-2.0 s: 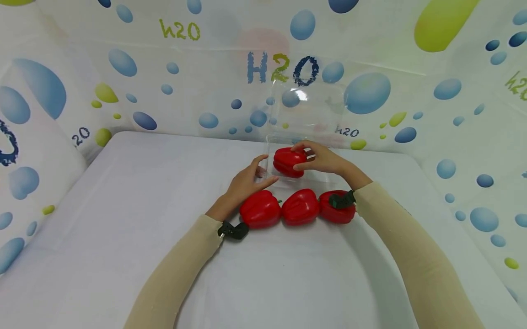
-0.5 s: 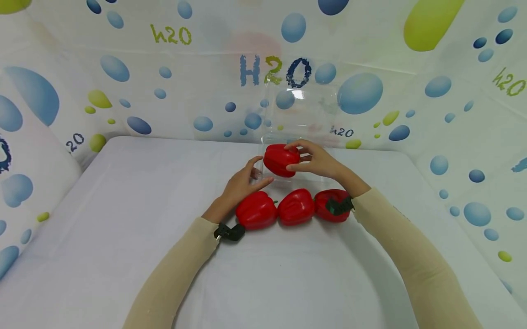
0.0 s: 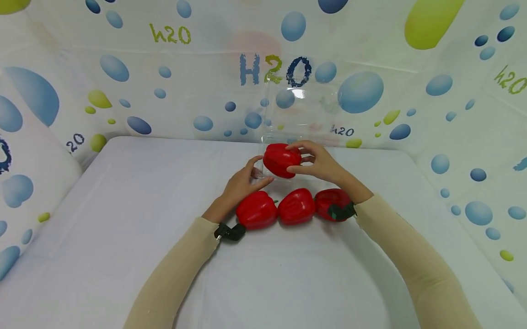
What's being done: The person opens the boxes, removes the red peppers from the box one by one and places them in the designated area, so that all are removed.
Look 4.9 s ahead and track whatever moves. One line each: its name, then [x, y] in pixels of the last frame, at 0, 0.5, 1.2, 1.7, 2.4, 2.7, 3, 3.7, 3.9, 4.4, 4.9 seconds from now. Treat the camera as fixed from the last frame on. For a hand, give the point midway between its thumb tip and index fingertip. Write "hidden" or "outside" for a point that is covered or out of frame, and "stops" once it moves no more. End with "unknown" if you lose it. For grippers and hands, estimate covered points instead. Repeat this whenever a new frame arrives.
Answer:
red bell pepper: [282, 160] [283, 163] [285, 172] [285, 177] [287, 183] [287, 186] [287, 190] [289, 199] [289, 203] [289, 208] [288, 214]
right hand: [279, 159] [282, 161] [284, 171] [285, 175] [287, 181] [287, 185] [288, 190] [289, 200] [289, 204] [290, 208] [289, 215]

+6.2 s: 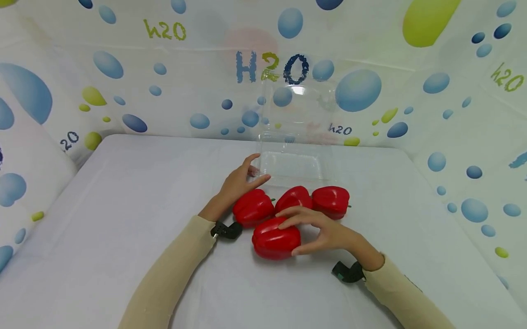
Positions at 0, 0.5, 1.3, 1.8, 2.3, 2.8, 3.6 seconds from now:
right hand: [277, 241] [277, 251] [276, 247] [277, 246] [278, 242] [279, 238] [291, 229]

